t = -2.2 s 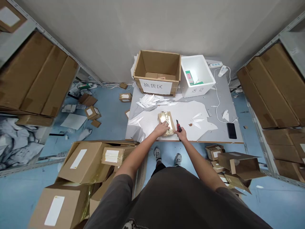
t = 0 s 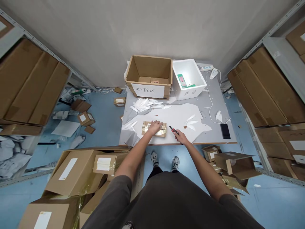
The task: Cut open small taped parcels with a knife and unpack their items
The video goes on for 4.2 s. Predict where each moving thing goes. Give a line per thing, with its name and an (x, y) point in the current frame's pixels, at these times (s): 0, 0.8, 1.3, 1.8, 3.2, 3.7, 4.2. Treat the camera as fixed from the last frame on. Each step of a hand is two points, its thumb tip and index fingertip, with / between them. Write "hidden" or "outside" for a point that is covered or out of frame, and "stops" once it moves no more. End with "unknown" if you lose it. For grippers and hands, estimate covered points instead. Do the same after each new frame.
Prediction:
red and black utility knife: (175, 132) (172, 132) (172, 130) (177, 130) hidden (168, 134) (161, 136)
left hand: (160, 128)/(163, 125) (160, 129)/(163, 125) (161, 130)/(163, 127) (162, 131)/(163, 126) (154, 136)/(150, 131) (151, 135)/(153, 133) (149, 137)/(149, 136)

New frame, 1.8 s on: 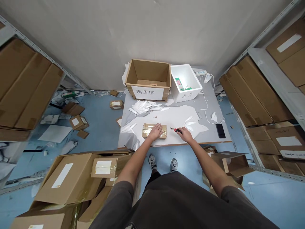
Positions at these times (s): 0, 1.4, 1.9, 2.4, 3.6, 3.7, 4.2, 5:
red and black utility knife: (177, 130) hidden (168, 135) (162, 136) (155, 127) (156, 127) (165, 135) (173, 140)
left hand: (162, 132)/(163, 127) (154, 137)/(150, 132) (151, 136)/(152, 134) (149, 138)/(148, 137) (156, 130)/(148, 122) (156, 130)/(148, 122) (156, 130)/(147, 122) (155, 130)/(145, 124)

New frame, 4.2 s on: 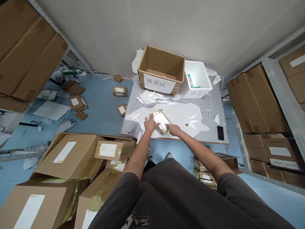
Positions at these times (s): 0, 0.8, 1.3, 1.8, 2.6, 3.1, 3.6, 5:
red and black utility knife: (169, 128) (177, 134) (186, 128) (177, 129) (176, 129) (175, 134) (181, 134) (176, 128)
left hand: (161, 122)/(153, 113) (160, 121)/(151, 115) (164, 131)/(169, 126) (166, 131)/(168, 125) (165, 132)/(168, 125) (165, 132)/(169, 124) (164, 125)/(168, 120) (166, 125)/(168, 120)
right hand: (170, 133)/(167, 126) (179, 139)/(175, 133) (186, 127)/(184, 126) (178, 129)/(176, 131) (176, 129)/(175, 131) (175, 134)/(173, 137) (183, 131)/(178, 133) (177, 129)/(175, 126)

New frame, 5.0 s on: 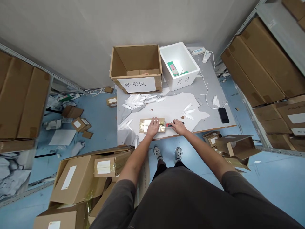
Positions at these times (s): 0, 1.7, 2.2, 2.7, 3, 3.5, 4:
red and black utility knife: (170, 125) hidden (160, 114) (165, 126) (167, 119) (167, 128) (167, 128)
left hand: (158, 126)/(160, 120) (148, 125)/(149, 119) (151, 132)/(148, 127) (152, 134)/(156, 130) (158, 135)/(156, 128) stops

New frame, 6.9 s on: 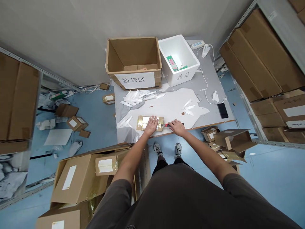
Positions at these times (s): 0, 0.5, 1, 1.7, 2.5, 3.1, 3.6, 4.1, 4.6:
red and black utility knife: (169, 125) (170, 124) (169, 125) (169, 121) (191, 115) (193, 117) stops
left hand: (157, 124)/(159, 120) (158, 124)/(159, 120) (158, 123)/(159, 119) (158, 124)/(159, 121) (158, 123)/(158, 120) (160, 121)/(159, 119) (142, 119)/(142, 114) (145, 131)/(147, 130) (153, 141)/(153, 133)
right hand: (169, 128)/(168, 124) (169, 127)/(169, 124) (168, 127)/(168, 124) (169, 123)/(169, 120) (193, 110)/(191, 115) (174, 122)/(173, 119) (158, 121)/(160, 117) (150, 125)/(152, 115) (161, 124)/(162, 119)

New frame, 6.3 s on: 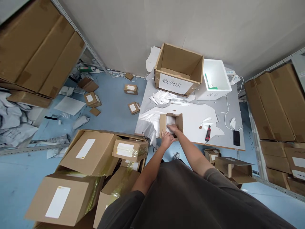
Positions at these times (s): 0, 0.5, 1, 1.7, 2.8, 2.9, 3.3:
small taped cardboard parcel: (171, 125) (170, 125) (174, 126) (161, 121) stops
white foam-wrapped item: (171, 122) (169, 122) (176, 122) (180, 124) (197, 125) (195, 126) (194, 123)
left hand: (175, 139)/(174, 139) (175, 139)/(173, 139) (175, 138)/(173, 138) (166, 134)/(165, 134) (194, 127)/(189, 126) (192, 127)/(187, 126) (190, 131)/(183, 122)
right hand: (167, 126)/(170, 126) (165, 127)/(171, 120) (174, 125)/(177, 118) (182, 125)/(188, 111) unknown

